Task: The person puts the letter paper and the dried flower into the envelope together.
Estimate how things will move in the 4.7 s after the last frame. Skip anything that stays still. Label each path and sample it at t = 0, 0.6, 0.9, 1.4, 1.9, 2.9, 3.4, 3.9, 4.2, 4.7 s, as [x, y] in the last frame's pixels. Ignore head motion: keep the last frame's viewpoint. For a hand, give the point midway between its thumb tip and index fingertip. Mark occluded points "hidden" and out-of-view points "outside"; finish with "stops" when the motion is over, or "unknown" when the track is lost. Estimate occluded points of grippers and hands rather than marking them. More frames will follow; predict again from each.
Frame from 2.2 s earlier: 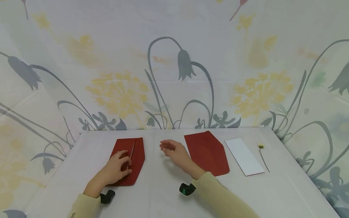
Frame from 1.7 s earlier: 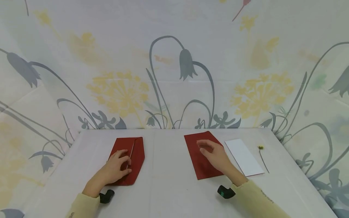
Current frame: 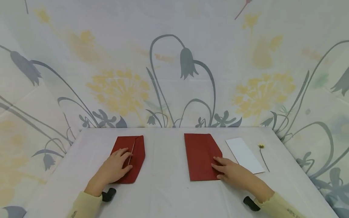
left hand: [134, 160] [152, 158] [169, 159] [190, 153] [193, 156] [201, 155] [201, 156] [202, 157] [202, 162] [202, 162]

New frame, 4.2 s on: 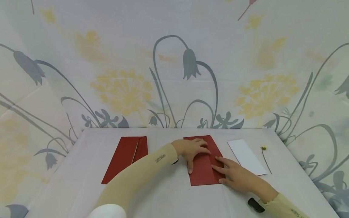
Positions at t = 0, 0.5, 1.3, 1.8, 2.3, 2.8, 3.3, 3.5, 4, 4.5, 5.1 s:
left hand: [204, 163] [204, 163] [210, 165] [210, 168] stops
right hand: [216, 173] [216, 173] [215, 174] [215, 172] [222, 167] [240, 157] [253, 154] [253, 154] [252, 159] stops

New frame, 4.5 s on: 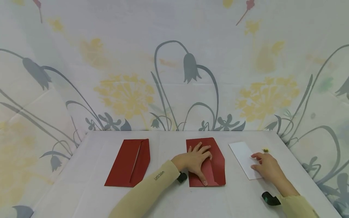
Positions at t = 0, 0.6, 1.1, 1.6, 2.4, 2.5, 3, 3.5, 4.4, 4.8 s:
white letter paper: [248, 160] [248, 160] [248, 160] [247, 160] [248, 160] [248, 160] [250, 161] [251, 163] [246, 154] [237, 154]
right hand: [253, 162] [251, 161] [251, 161] [254, 160] [254, 161] [255, 160] [256, 159] [257, 160] [254, 152] [246, 153]

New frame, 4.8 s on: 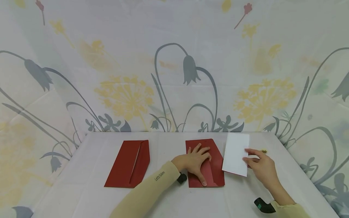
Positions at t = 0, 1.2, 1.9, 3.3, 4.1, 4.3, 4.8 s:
white letter paper: [236, 154] [220, 165] [216, 166] [212, 165] [211, 165] [211, 165] hidden
right hand: [245, 154] [227, 163] [222, 163] [212, 162] [213, 160] [213, 160] [209, 159]

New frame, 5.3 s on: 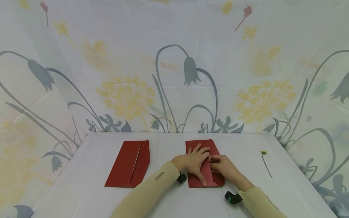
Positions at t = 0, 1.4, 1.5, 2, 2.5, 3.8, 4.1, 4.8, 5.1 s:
right hand: [208, 160] [224, 164] [227, 164] [254, 156] [270, 160] [267, 165] stops

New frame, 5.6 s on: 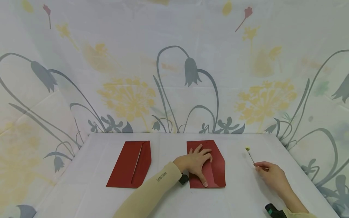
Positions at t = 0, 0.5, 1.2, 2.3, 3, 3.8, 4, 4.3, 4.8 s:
dried yellow flower: [252, 160] [235, 160] [221, 156] [210, 159] [218, 149] [212, 154] [211, 156] hidden hidden
right hand: [256, 166] [236, 165] [220, 159] [211, 162] [216, 153] [212, 161] stops

